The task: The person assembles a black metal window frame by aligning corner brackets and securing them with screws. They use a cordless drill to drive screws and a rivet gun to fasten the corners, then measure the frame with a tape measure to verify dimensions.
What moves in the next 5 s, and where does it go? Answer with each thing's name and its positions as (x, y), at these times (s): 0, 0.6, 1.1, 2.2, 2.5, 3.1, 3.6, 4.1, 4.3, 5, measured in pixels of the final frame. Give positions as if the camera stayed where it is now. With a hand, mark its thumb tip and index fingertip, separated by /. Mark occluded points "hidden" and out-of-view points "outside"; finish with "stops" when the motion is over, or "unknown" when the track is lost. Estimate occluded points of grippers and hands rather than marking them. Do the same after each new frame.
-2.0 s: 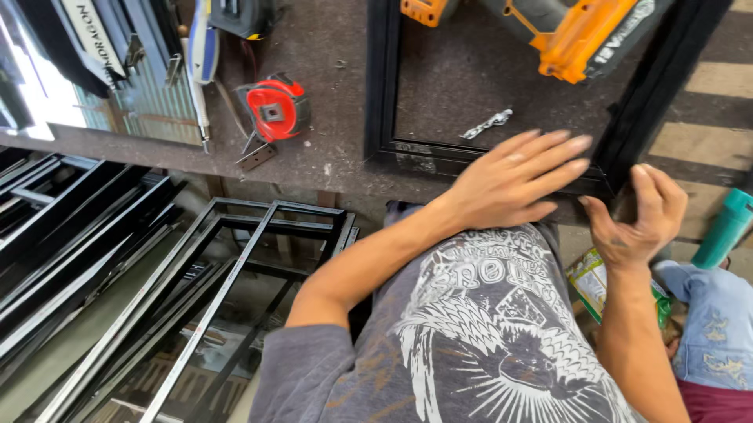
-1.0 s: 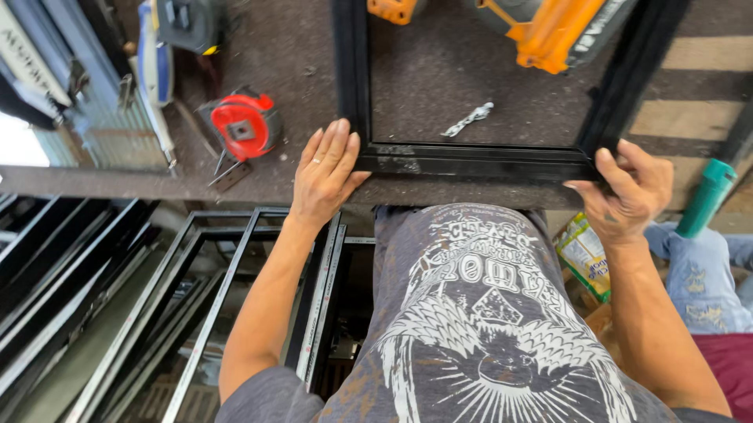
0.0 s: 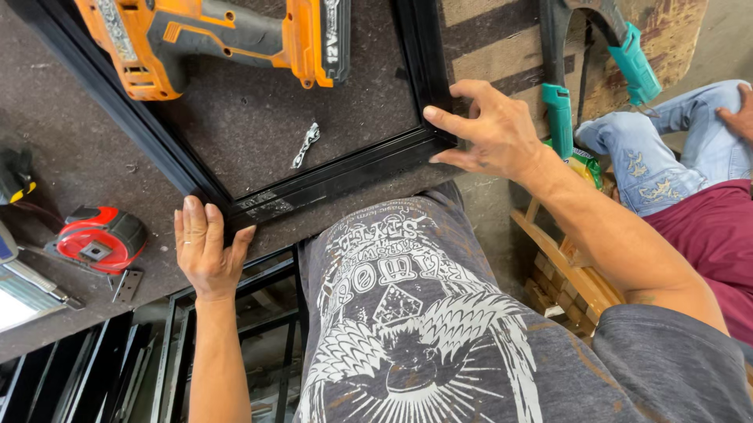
small black corner bracket: hidden hidden hidden hidden hidden (477, 123) (486, 132) (493, 124) (508, 147) (508, 154)
long black metal frame bar: (424, 53) (431, 57) (426, 62) (446, 56) (448, 39) (496, 39) (508, 6) (554, 5) stops
short black metal frame bar: (335, 179) (334, 181) (335, 179) (348, 164) (319, 174) (311, 176) stops
left hand: (252, 222)/(212, 202) (252, 221)/(213, 201) (249, 215)/(213, 198) (363, 206)/(341, 168) (434, 153)/(431, 108) (434, 161)/(433, 116) (499, 141)/(490, 130) (492, 154)/(481, 123) (504, 172)/(503, 112) (519, 185)/(530, 120)
right hand: (438, 163)/(427, 112) (443, 165)/(417, 112) (439, 165)/(415, 111) (451, 120)/(473, 89) (437, 100)/(472, 68) (475, 90)/(503, 59) (501, 63)/(502, 40) (548, 148)/(560, 129) (528, 162)/(549, 138) (534, 154)/(544, 138)

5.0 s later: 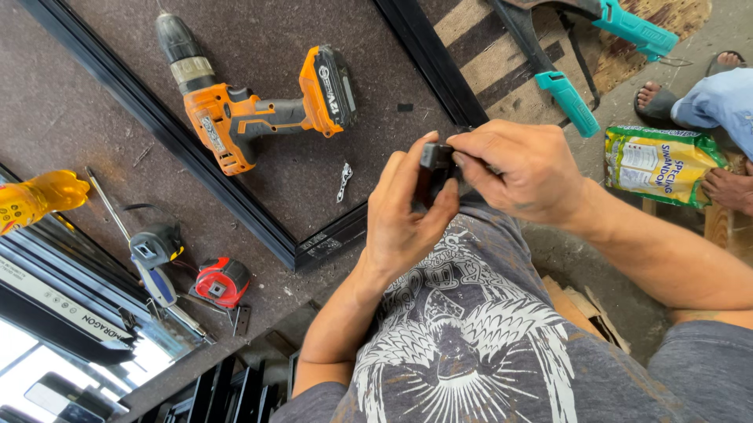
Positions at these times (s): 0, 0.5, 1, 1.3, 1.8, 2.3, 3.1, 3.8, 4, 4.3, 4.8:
small black corner bracket: (437, 162) (437, 165) (421, 160) (425, 171) (427, 169) (415, 160) (389, 163) (386, 168) (398, 174) (417, 154) (418, 173)
left hand: (453, 184)/(432, 131) (448, 180)/(428, 135) (435, 176)/(409, 134) (439, 177)/(410, 145) (440, 175)/(417, 151) (437, 178)/(408, 135) (410, 186)/(376, 134) (407, 194)/(373, 135) (415, 200)/(386, 144) (416, 210)/(432, 174) (417, 216)/(439, 213)
right hand: (459, 157)/(455, 141) (454, 155)/(451, 141) (451, 159)/(441, 141) (444, 153)/(440, 144) (448, 150)/(442, 148) (448, 165)/(441, 142) (416, 161)/(405, 145) (411, 158)/(398, 146) (407, 159)/(403, 144) (434, 153)/(433, 151) (441, 174)/(435, 180)

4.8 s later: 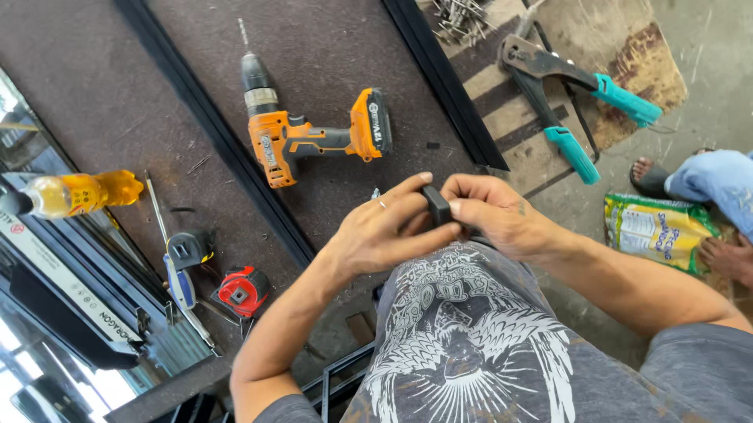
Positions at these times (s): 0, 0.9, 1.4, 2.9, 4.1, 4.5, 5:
small black corner bracket: (437, 204) (409, 207) (432, 193) (531, 189) (515, 162) stops
long black metal frame bar: (441, 76) (441, 76) (441, 76) (456, 69) (462, 63) (454, 70) (480, 107)
short black metal frame bar: (355, 257) (355, 257) (355, 257) (355, 257) (355, 257) (355, 257) (414, 230)
left hand: (434, 239)/(455, 233) (422, 212)/(412, 178) (425, 216)/(455, 193) (478, 151)/(516, 128) (489, 152)/(523, 128) (481, 156)/(513, 132) (454, 227)/(453, 181)
right hand: (455, 208)/(449, 214) (439, 199)/(433, 186) (440, 173)/(436, 177) (513, 208)/(522, 200) (503, 197)/(517, 196) (472, 223)/(481, 212) (521, 172)/(540, 152)

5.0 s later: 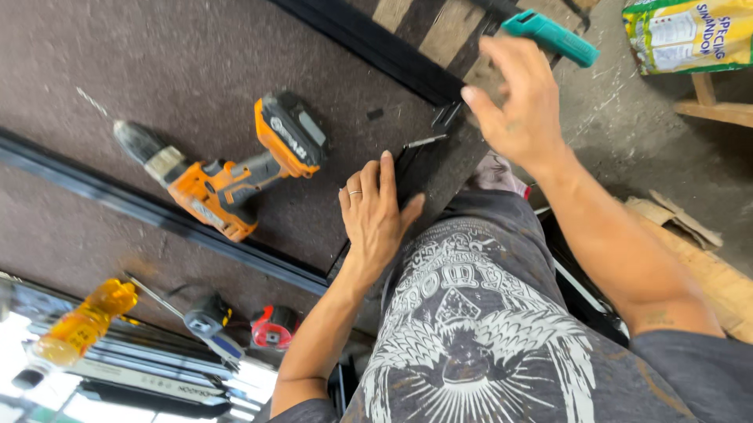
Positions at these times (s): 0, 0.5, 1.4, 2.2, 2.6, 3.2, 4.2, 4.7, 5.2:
orange cordless drill: (226, 182) (226, 182) (226, 182) (226, 182) (226, 182) (226, 182) (226, 182) (180, 151) (567, 212)
small black corner bracket: (446, 116) (423, 137) hidden hidden hidden hidden hidden hidden hidden
long black metal frame bar: (374, 45) (373, 66) (371, 94) (355, 95) (357, 93) (356, 92) (333, 86) stops
short black metal frame bar: (382, 211) (364, 225) (362, 224) (375, 220) (381, 214) (380, 215) hidden hidden (439, 156)
left hand: (418, 198)/(389, 154) (407, 196)/(387, 160) (411, 197)/(384, 162) (422, 181)/(386, 119) (425, 179)/(388, 121) (424, 180)/(399, 113) (390, 162)/(379, 116) (410, 154)/(390, 96) (419, 171)/(399, 95)
right hand: (466, 103)/(479, 65) (418, 123)/(424, 77) (435, 157)/(413, 109) (438, 165)/(412, 120) (440, 164)/(414, 122) (436, 161)/(411, 122) (273, 217)/(210, 204) (197, 182)/(121, 135) (534, 238)/(536, 194)

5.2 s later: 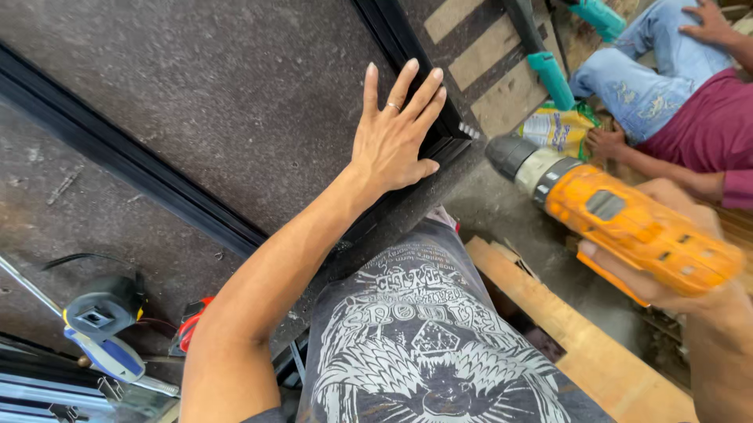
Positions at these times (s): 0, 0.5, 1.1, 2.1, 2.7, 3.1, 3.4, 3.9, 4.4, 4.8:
orange cordless drill: (618, 223) (573, 225) (579, 222) (571, 226) (572, 219) (629, 205) (603, 188) (595, 187) (586, 180) (592, 176)
left hand: (434, 168)/(443, 88) (438, 171)/(443, 91) (437, 173)/(444, 95) (434, 170)/(443, 97) (432, 174)/(439, 97) (431, 177)/(436, 101) stops
right hand: (587, 242)/(598, 206) (566, 251)/(577, 219) (580, 248)/(590, 208) (567, 245)/(557, 191) (568, 234)/(565, 183) (578, 229)/(580, 181) (588, 216)/(593, 170) (584, 208)/(585, 164) (578, 202)/(577, 157) (584, 194)/(583, 149)

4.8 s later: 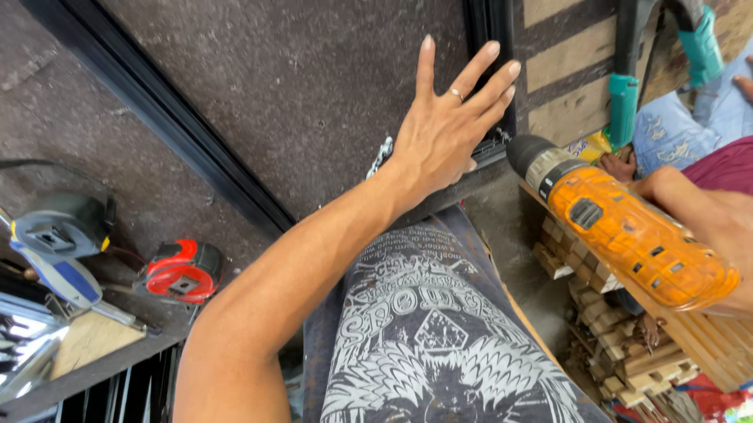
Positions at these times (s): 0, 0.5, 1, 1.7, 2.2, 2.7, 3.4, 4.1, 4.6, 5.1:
orange cordless drill: (624, 226) (619, 228) (615, 232) (650, 223) (643, 220) (636, 222) (625, 219) (622, 216) (737, 179) outside
left hand: (463, 165)/(509, 91) (467, 169)/(510, 93) (469, 169)/(510, 91) (473, 165)/(514, 90) (474, 164)/(515, 91) (472, 165)/(513, 92) (471, 163)/(514, 89) (471, 162)/(514, 88) (470, 142)/(517, 57) (518, 87)/(579, 27)
right hand: (614, 243)/(633, 199) (600, 254)/(628, 193) (609, 262)/(645, 206) (615, 248)/(618, 216) (613, 250)/(617, 217) (607, 249)/(622, 218) (601, 249)/(614, 217) (594, 246)/(609, 214) (645, 252)/(680, 203) unknown

